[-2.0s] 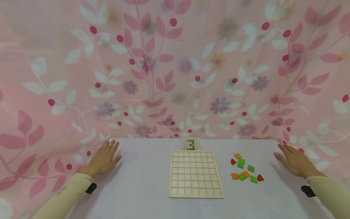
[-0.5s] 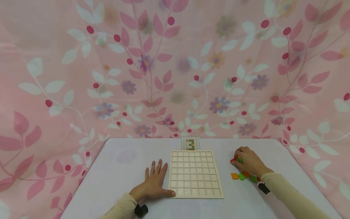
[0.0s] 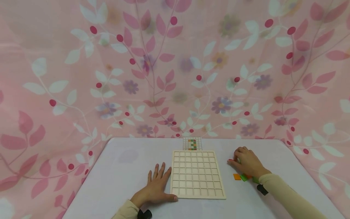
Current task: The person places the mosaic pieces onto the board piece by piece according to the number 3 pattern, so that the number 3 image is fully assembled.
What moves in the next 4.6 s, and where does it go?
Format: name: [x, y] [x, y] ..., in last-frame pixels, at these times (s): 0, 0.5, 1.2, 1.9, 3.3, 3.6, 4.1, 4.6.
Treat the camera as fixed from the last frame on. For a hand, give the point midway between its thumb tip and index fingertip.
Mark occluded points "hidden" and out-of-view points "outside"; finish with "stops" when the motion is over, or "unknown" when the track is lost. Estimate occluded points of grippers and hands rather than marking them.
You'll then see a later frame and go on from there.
red quarter-circle mosaic piece: [233, 161] [232, 160] [231, 162] [232, 161] [210, 155] [205, 155] [202, 156] [200, 158]
right hand: [231, 164] [229, 163] [228, 163] [230, 164] [208, 158] [203, 158] [199, 160] [199, 160]

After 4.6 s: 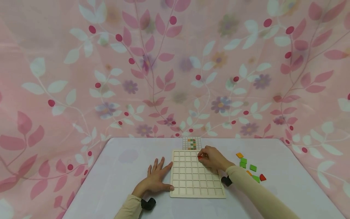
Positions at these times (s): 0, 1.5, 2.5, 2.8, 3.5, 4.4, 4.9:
right hand: [198, 160] [199, 161] [199, 160] [203, 156] [230, 154] [245, 163] [246, 163]

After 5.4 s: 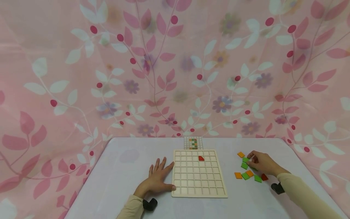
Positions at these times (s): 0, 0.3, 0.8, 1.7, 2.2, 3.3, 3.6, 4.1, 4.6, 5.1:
green square mosaic piece: [246, 160] [246, 159] [245, 155] [221, 154] [207, 154] [194, 157] stops
right hand: [247, 163] [248, 162] [247, 160] [223, 156] [208, 155] [195, 159] stops

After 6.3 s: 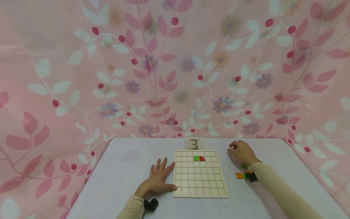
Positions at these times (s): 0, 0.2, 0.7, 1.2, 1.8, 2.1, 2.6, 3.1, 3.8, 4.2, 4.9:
orange square mosaic piece: hidden hidden [241, 154] [241, 154] [238, 154] [233, 153] [223, 153] [213, 156] [201, 155] [194, 156] [191, 159]
right hand: [228, 150] [236, 152] [243, 157] [244, 158] [241, 157] [235, 156] [226, 155] [215, 157] [202, 156] [196, 158] [192, 160]

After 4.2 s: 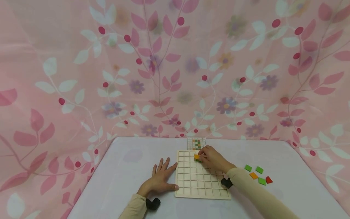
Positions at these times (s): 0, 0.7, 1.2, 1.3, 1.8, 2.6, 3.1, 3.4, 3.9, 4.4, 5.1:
right hand: [198, 158] [195, 160] [194, 160] [194, 160] [193, 160] [194, 159] [195, 159] [198, 160] [216, 160] [240, 165] [250, 172]

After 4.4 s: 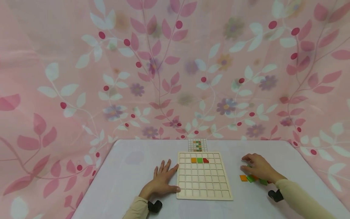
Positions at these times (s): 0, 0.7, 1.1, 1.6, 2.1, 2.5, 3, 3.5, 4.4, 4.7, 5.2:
green square mosaic piece: hidden [250, 168] [249, 168] [242, 166] [230, 162] [220, 162] [212, 164] [210, 165] [207, 166] stops
right hand: [241, 166] [252, 173] [251, 171] [244, 168] [232, 164] [221, 164] [214, 166] [212, 167] [208, 168] stops

